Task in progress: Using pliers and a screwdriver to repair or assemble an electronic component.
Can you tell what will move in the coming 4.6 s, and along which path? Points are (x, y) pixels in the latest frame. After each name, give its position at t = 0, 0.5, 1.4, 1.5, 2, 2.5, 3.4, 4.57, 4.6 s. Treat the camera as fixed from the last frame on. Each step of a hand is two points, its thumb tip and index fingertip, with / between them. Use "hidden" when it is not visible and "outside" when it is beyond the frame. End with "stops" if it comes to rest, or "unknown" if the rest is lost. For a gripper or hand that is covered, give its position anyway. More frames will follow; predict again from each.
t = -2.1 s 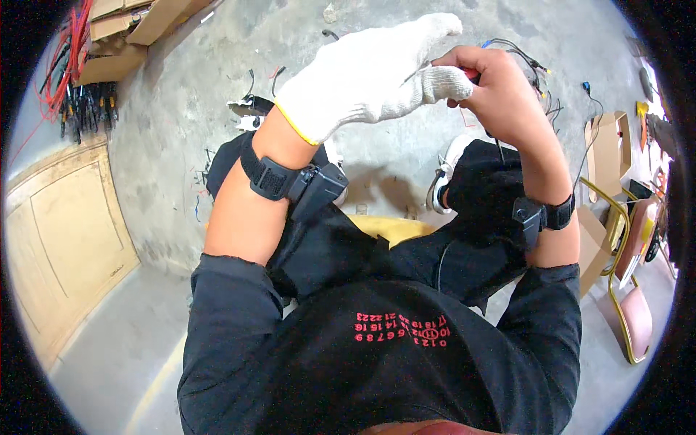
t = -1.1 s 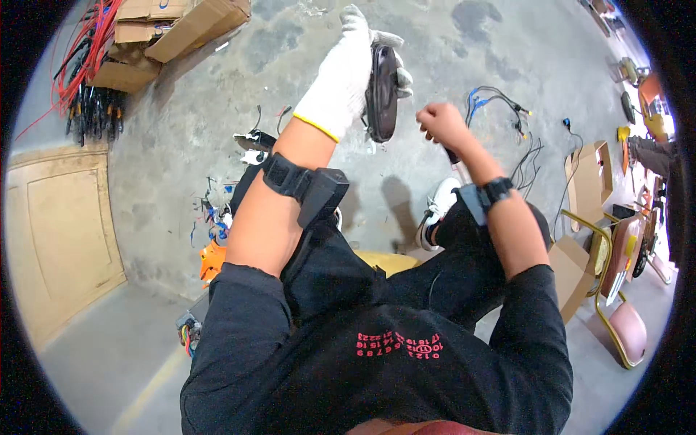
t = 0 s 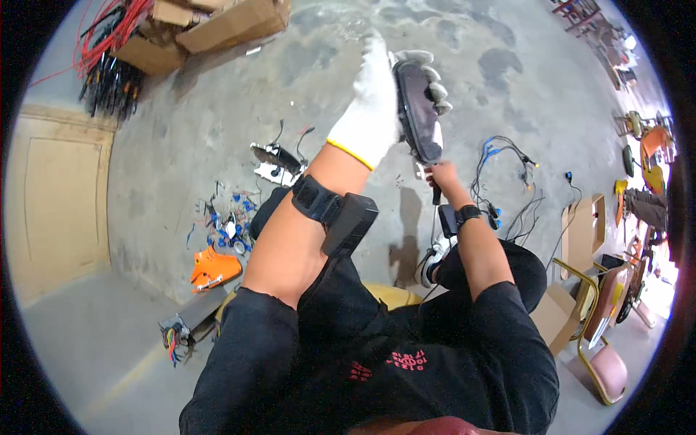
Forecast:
red and black screwdriver: (436, 194) (461, 184) (487, 210) (494, 209) (604, 249) hidden hidden (519, 184) (521, 187)
oval digital display panel with white rim: (413, 113) (446, 142) (442, 127) (440, 125) (438, 136) (476, 149) (446, 127) (500, 139) (503, 141)
dark oval display cover: (420, 111) (446, 141) (491, 138) (510, 140) (638, 176) (543, 236) (473, 185) (479, 163) (479, 163)
left hand: (370, 37)/(429, 57) (463, 71)/(480, 88) (423, 44)/(471, 72) (416, 41)/(466, 69) (435, 45)/(481, 93) (490, 86)/(501, 99) (448, 87)/(438, 76) (489, 102)/(462, 92) (484, 101)/(457, 95)
right hand: (428, 159)/(426, 167) (439, 173)/(464, 137) (484, 163)/(475, 146) (501, 160)/(493, 143) (627, 200)/(622, 169) (532, 254)/(545, 248) (470, 197)/(481, 192) (505, 154)/(505, 149) (507, 154)/(508, 150)

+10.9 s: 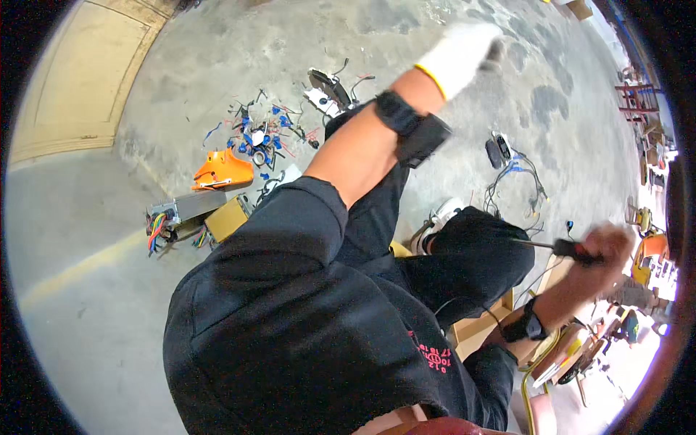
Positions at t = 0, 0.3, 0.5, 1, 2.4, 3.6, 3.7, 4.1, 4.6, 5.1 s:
red and black screwdriver: (565, 248) (516, 209) (521, 216) (521, 216) (556, 153) (558, 142) (557, 143) (558, 144) (537, 135) (530, 133)
oval display unit with dark cover: (332, 88) (332, 88) (332, 88) (332, 88) (479, 93) (493, 121) (494, 123) (493, 120) (477, 101) (478, 103)
left hand: (487, 32)/(495, 40) (312, 35)/(317, 31) (319, 79)/(315, 67) (309, 82)/(310, 79) (497, 56)/(501, 67) (513, 69)/(526, 106) (514, 70)/(525, 106) (516, 69)/(521, 101) (496, 61)/(498, 78) (501, 54)/(496, 75)
right hand: (619, 231)/(607, 243) (554, 174)/(552, 165) (554, 189)/(552, 180) (543, 183)/(535, 182) (580, 163)/(573, 158) (594, 159)/(585, 155) (594, 158)/(585, 155) (593, 159)/(584, 156) (567, 145)/(551, 156) (557, 142)/(547, 136)

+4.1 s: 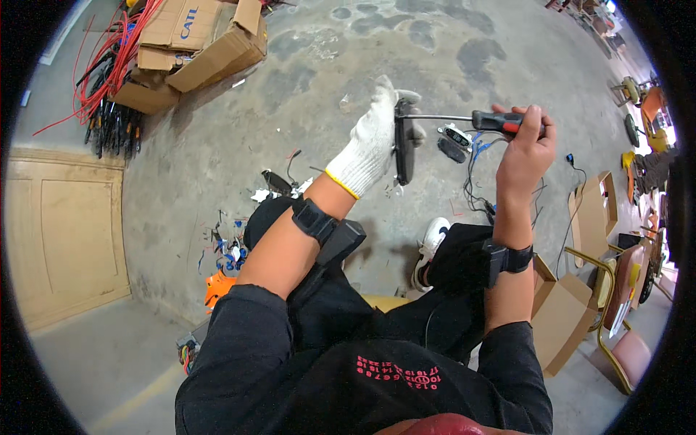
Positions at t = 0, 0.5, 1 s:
red and black screwdriver: (484, 121) (457, 127) (451, 128)
oval display unit with dark cover: (403, 142) (371, 136) (370, 138)
left hand: (381, 77)/(417, 103) (364, 83)/(385, 94) (360, 73)/(380, 93)
right hand: (535, 106)/(525, 108) (499, 111)/(490, 135) (486, 116)/(476, 114)

